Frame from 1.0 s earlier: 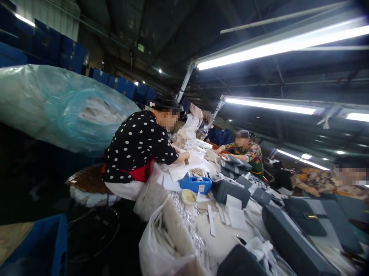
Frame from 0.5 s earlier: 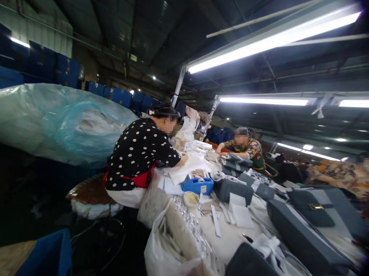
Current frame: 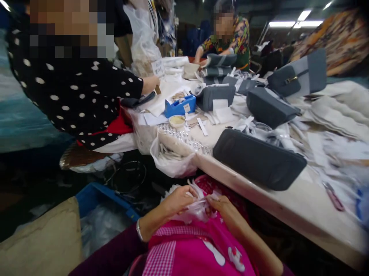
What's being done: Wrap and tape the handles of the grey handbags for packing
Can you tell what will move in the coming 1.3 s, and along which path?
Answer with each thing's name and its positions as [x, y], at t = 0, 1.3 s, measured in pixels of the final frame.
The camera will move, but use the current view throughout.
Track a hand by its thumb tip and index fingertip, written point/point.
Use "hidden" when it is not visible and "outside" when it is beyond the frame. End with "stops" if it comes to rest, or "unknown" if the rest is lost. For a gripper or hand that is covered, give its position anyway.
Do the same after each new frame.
crumpled bundle of white wrapping: [193, 205] [192, 197]
left hand: [198, 201]/[198, 200] [193, 188]/[194, 186]

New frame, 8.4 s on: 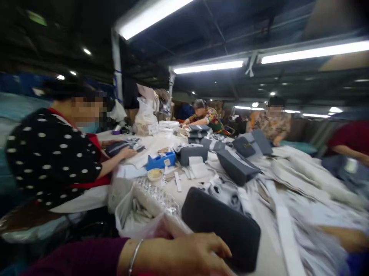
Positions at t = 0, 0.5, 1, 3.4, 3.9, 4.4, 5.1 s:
translucent white wrapping strip: hidden [273, 209] [242, 134] hidden hidden hidden hidden
left hand: outside [254, 207]/[265, 194] [228, 145]/[231, 144] [179, 129]/[179, 130] unknown

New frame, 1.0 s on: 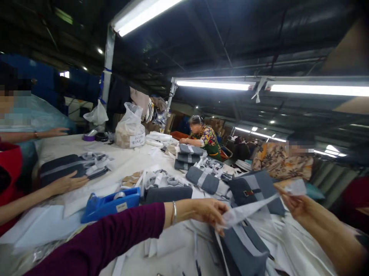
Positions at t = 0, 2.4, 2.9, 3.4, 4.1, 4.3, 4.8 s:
left hand: [224, 228]/[230, 219] [147, 166]/[148, 167] unknown

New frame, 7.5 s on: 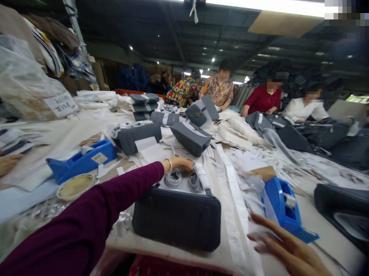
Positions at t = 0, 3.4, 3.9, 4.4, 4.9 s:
translucent white wrapping strip: hidden [196, 256] [178, 262] [170, 271] [170, 271]
left hand: [195, 173]/[191, 172] [176, 161]/[178, 158] [178, 156]/[185, 150] [156, 158]/[158, 152] [151, 214]/[150, 192]

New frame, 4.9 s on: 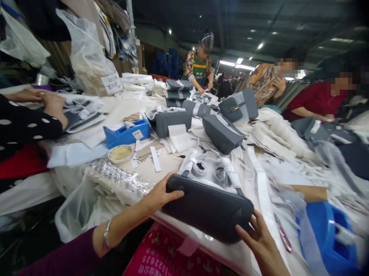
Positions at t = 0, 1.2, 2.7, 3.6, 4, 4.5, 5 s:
grey handbag with wrapped handles: [209, 204] [215, 206] [207, 203] [205, 204] [206, 204] [200, 205] [199, 202]
left hand: [184, 193]/[181, 174] [186, 188]/[183, 176] [200, 188]/[206, 186] [199, 186]/[207, 181] [200, 186]/[206, 181] [201, 187]/[205, 181] [207, 195]/[206, 183]
right hand: [241, 221]/[247, 202] [238, 207]/[242, 201] [225, 170]/[230, 170] [230, 174]/[226, 163] [228, 179]/[219, 171] [210, 189]/[205, 183] [211, 189]/[208, 181]

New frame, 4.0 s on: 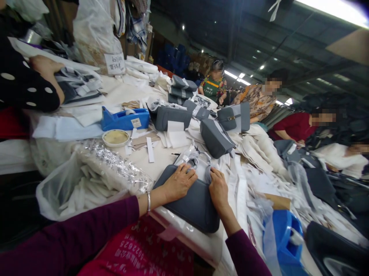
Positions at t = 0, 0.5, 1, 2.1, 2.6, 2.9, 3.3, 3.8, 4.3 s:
translucent white wrapping strip: [170, 233] [170, 233] [170, 233] [170, 233] [170, 233] [187, 194] [204, 153] [196, 146] [197, 147]
left hand: [190, 181]/[196, 178] [191, 182]/[196, 178] [194, 190]/[196, 180] unknown
right hand: [215, 179]/[208, 171] [198, 185]/[194, 180] [199, 186]/[198, 178] [197, 189]/[197, 177] [198, 184]/[195, 180] [206, 174]/[203, 169] [208, 143]/[209, 142] [196, 147]/[198, 148] [203, 147]/[202, 148]

